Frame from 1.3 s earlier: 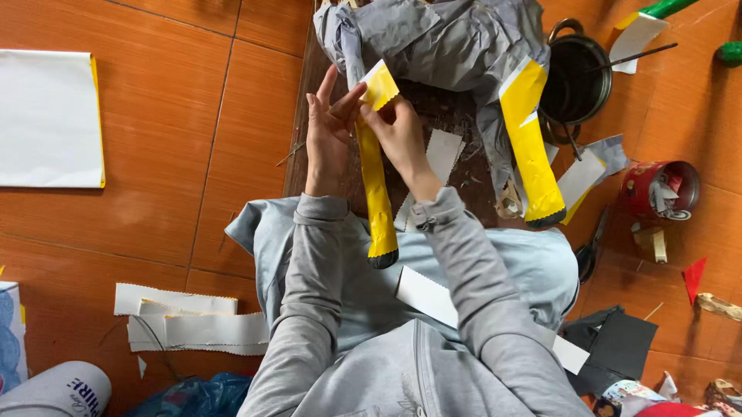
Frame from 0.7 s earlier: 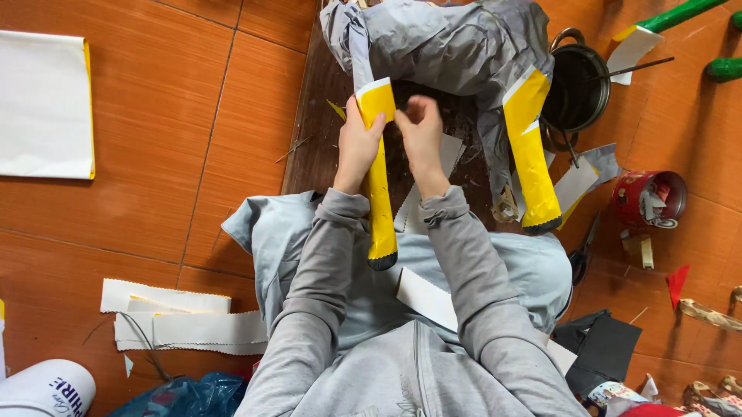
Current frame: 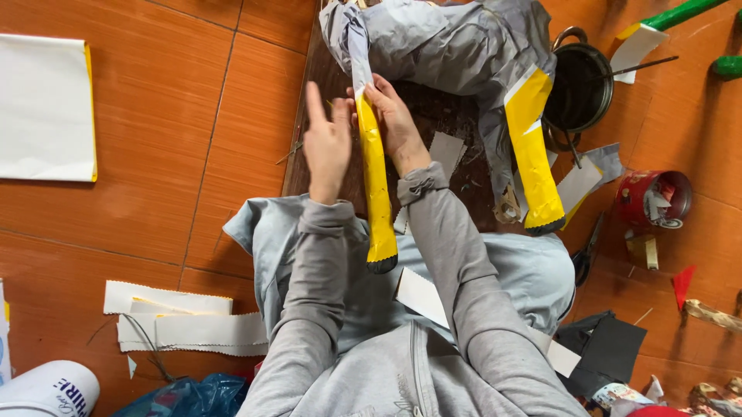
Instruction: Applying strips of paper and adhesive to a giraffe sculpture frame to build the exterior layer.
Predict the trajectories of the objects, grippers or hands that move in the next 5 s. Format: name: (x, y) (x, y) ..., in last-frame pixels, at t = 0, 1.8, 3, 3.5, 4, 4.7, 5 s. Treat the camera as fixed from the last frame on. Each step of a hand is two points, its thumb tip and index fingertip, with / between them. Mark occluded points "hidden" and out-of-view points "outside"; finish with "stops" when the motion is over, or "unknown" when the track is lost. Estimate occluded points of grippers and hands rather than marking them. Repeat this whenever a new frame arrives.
paper-covered giraffe sculpture: (441, 52) hidden (287, 86) (261, 61) (249, 78) (313, 138) (313, 138)
black paper sheet: (612, 351) (612, 351) (612, 351) outside outside (417, 337) (421, 325)
yellow paper strip with white edge: (376, 180) hidden (325, 135) (339, 114) (347, 127) (384, 127) (384, 127)
right hand: (370, 84)/(364, 74) (567, 371)/(562, 375) (567, 337)/(565, 336) (547, 327)/(550, 330) (592, 354)/(595, 355) (427, 292)/(435, 268) (444, 262)/(436, 255)

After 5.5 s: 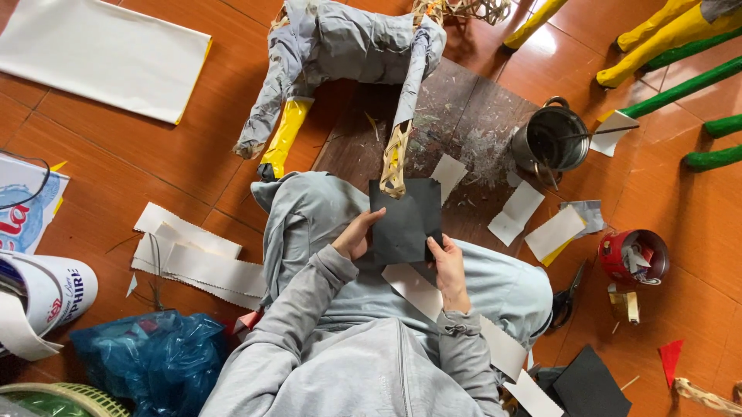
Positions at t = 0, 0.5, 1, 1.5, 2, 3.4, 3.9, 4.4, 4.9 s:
paper-covered giraffe sculpture: (354, 49) (354, 49) (354, 49) (377, 87) (374, 84) (361, 85) (365, 116) (359, 122) (372, 99)
black paper sheet: (406, 222) (398, 214) (379, 179) (391, 186) (398, 194) (406, 205) (403, 223) (403, 208) (401, 220)
long yellow paper strip with white backing: (427, 298) (427, 298) (427, 298) (427, 298) (427, 298) (427, 298) (427, 298) (427, 298) (482, 364)
left hand: (383, 209)/(393, 211) (376, 206)/(390, 211) (364, 187)/(395, 196) (396, 195)/(391, 190) (393, 190)/(386, 185) (403, 190)/(404, 184) (404, 197)/(404, 185) (413, 211)/(404, 187) (407, 217)/(404, 192)
right hand: (429, 237)/(426, 235) (440, 233)/(439, 227) (404, 218)/(405, 209) (415, 178)/(420, 185) (411, 183)/(417, 189) (410, 197)/(427, 182) (395, 175)/(416, 149) (434, 203)/(444, 188) (423, 285)/(430, 283)

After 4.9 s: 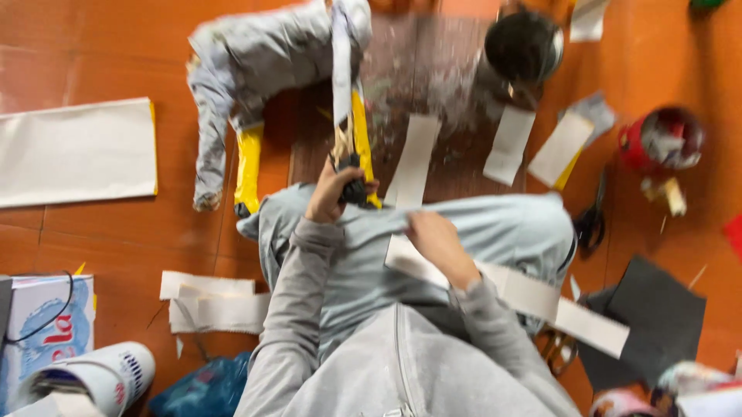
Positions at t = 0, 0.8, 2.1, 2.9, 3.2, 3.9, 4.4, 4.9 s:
paper-covered giraffe sculpture: (272, 58) (251, 45) outside (269, 53) (268, 61) (294, 90) stops
black paper sheet: (351, 180) (331, 187) (360, 166) (355, 207) (365, 205) stops
long yellow paper strip with white backing: (493, 284) (450, 241) (559, 132) (472, 198) (437, 195) (432, 180) (434, 176) (435, 174)
left hand: (360, 172)/(351, 146) (348, 176)/(335, 149) (369, 166)/(357, 139) (341, 164)/(364, 157) (304, 171)/(330, 166) (336, 177)/(346, 179) stops
right hand: (406, 231)/(414, 226) (464, 217)/(455, 214) (479, 22)/(497, 13) (360, 197)/(344, 180) (354, 196)/(337, 177) (396, 183)/(396, 181) (401, 180)/(396, 173) (402, 180)/(396, 175)

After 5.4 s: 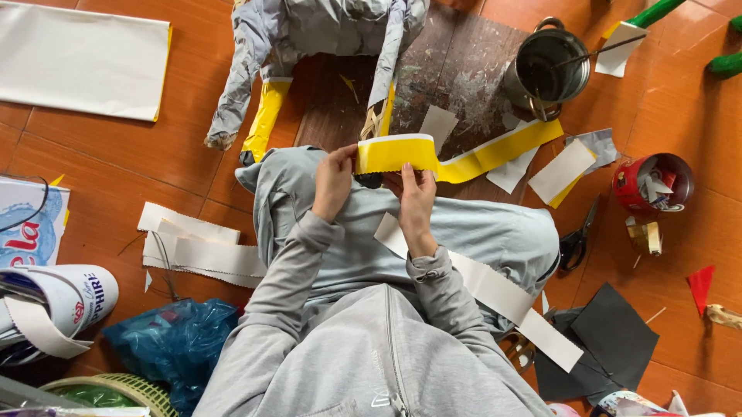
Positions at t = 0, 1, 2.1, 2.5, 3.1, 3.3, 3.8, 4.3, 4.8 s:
paper-covered giraffe sculpture: (325, 29) outside (319, 18) (329, 19) (330, 2) (328, 6) outside (328, 7) (334, 4)
black paper sheet: (369, 180) hidden hidden (369, 170) (374, 171) (374, 180) (370, 158) (364, 170) (366, 170)
long yellow paper strip with white backing: (450, 168) (451, 138) (407, 70) (405, 104) (421, 133) (407, 142) (324, 61) (389, 98) (423, 118)
left hand: (351, 158)/(352, 144) (368, 145)/(371, 132) (427, 120)/(439, 74) (385, 144)/(375, 127) (384, 149)/(370, 119) (382, 155)/(372, 125) (380, 53)/(372, 19) (380, 118)/(374, 106) (384, 128)/(377, 114)
right hand: (409, 163)/(403, 156) (371, 136)/(392, 118) (399, 140)/(401, 127) (398, 137)/(390, 133) (385, 147)/(380, 139) (364, 125)/(358, 137) (362, 122)/(388, 95) (396, 120)/(387, 122) (422, 137)/(417, 133)

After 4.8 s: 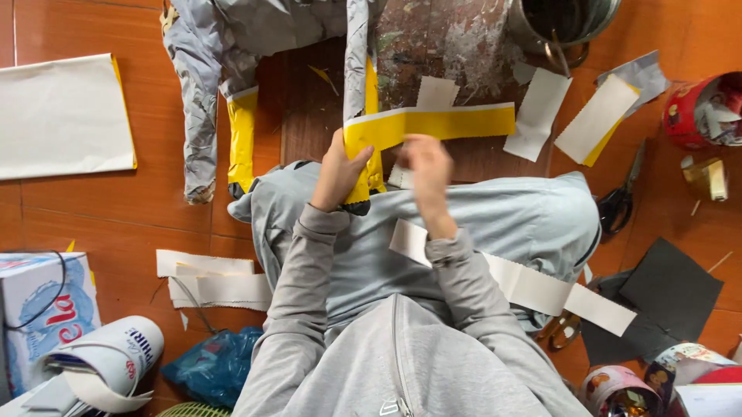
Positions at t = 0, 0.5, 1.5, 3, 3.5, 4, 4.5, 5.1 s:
paper-covered giraffe sculpture: (272, 29) (269, 22) (274, 11) (262, 0) outside outside outside (252, 11)
long yellow paper strip with white backing: (412, 124) (351, 144) (374, 98) (359, 100) (350, 126) (348, 143) (347, 149) (356, 142)
thin glue stick: (560, 53) (560, 53) (560, 53) (560, 53) (560, 53) (560, 53) (519, 46) (438, 97)
left hand: (370, 147)/(359, 130) (381, 164)/(339, 107) (374, 115)/(360, 97) (363, 77)/(338, 49) (372, 90)/(322, 31) (337, 40)/(326, 10) (347, 53)/(348, 30) (327, 54)/(331, 30)
right hand: (416, 142)/(409, 136) (362, 94)/(348, 102) (387, 107)/(375, 106) (379, 78)/(370, 82) (341, 33)/(325, 32) (415, 45)/(436, 33) (512, 93)/(525, 70) (454, 109)/(453, 91)

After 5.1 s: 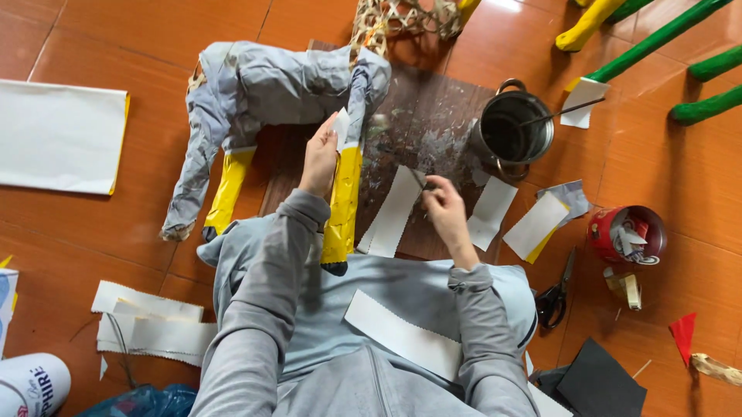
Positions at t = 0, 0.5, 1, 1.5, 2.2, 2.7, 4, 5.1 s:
paper-covered giraffe sculpture: (284, 87) (289, 91) (286, 90) (290, 90) (290, 87) (292, 96) (367, 112) (355, 118)
black paper sheet: (335, 268) (344, 275) (336, 272) (341, 275) (341, 277) (343, 286) (494, 198) (463, 171)
long yellow paper strip with white backing: (343, 203) (351, 208) (345, 204) (348, 204) (349, 202) (351, 207) (468, 146) (446, 134)
yellow paper strip with white edge: hidden hidden hidden hidden hidden hidden (442, 171) (448, 187)
thin glue stick: (417, 180) (405, 164) (476, 172) (542, 179) (542, 179) (542, 179) (542, 179) hidden
left hand: (335, 130)/(342, 114) (346, 152)/(342, 121) (343, 135)/(334, 103) (362, 166)/(335, 136) (359, 160)/(342, 135) (345, 181)/(346, 192) (319, 212)/(319, 202) (346, 269)/(354, 263)
right hand: (429, 191)/(430, 178) (410, 180)/(403, 171) (454, 154)/(441, 153) (373, 138)/(366, 146) (355, 142)/(344, 144) (380, 112)/(347, 128) (502, 212)/(501, 191) (564, 363)/(560, 367)

